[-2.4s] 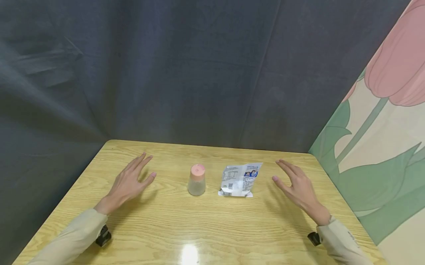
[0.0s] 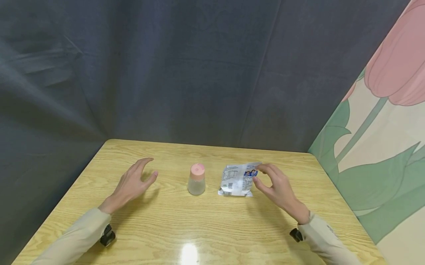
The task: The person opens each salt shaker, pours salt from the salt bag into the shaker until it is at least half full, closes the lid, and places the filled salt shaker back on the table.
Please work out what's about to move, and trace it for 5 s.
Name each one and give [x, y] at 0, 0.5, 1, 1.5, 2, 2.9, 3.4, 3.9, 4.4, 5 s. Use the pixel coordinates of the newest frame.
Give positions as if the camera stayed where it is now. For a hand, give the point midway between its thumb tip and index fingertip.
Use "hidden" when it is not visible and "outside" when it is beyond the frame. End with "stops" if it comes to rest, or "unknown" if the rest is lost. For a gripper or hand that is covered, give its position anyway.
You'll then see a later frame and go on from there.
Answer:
right hand: [260, 174] [253, 174] [246, 176] [236, 177] [228, 180] [217, 180] [211, 176] [205, 174] stops

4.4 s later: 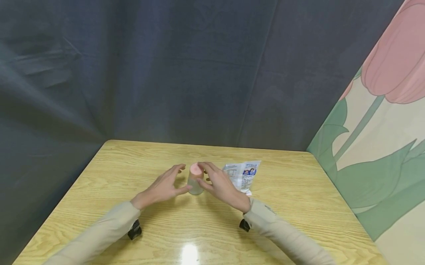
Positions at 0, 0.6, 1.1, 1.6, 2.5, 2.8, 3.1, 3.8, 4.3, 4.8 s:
left hand: [193, 176] [201, 179] [204, 182] [206, 181] [209, 184] stops
right hand: [202, 171] [201, 173] [199, 176] [199, 177] [200, 179] [201, 178] [201, 179] [199, 180] [199, 178] [201, 175]

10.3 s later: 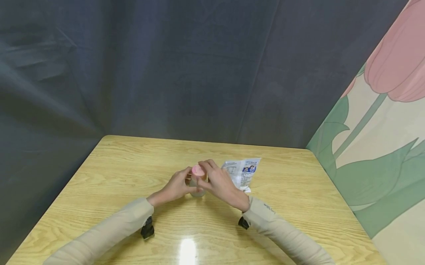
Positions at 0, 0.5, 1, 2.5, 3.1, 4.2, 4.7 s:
pink shaker lid: [198, 172] [199, 172] [198, 170] [206, 179] [207, 193] [209, 209] [209, 212]
right hand: [202, 171] [202, 171] [203, 169] [209, 179] [210, 195] [214, 209] [213, 213]

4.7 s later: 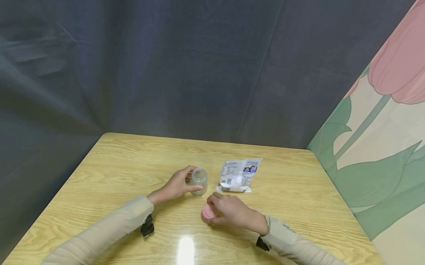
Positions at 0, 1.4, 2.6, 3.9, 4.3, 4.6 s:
right hand: [214, 213] [217, 197] [225, 179] [253, 154] stops

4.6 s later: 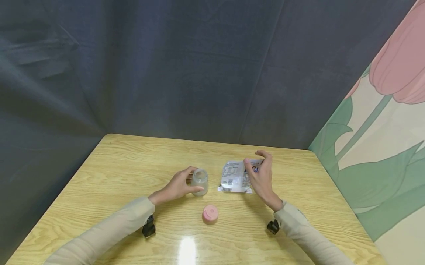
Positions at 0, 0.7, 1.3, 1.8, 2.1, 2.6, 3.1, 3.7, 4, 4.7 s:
white printed salt bag: [240, 176] [240, 176] [240, 176] [240, 176] [239, 176] [239, 177] [239, 176] [239, 170] [236, 169] [234, 164]
right hand: [257, 156] [252, 162] [248, 169] [245, 175] [243, 178] [242, 183] [242, 183] [244, 177] [244, 175] [247, 170]

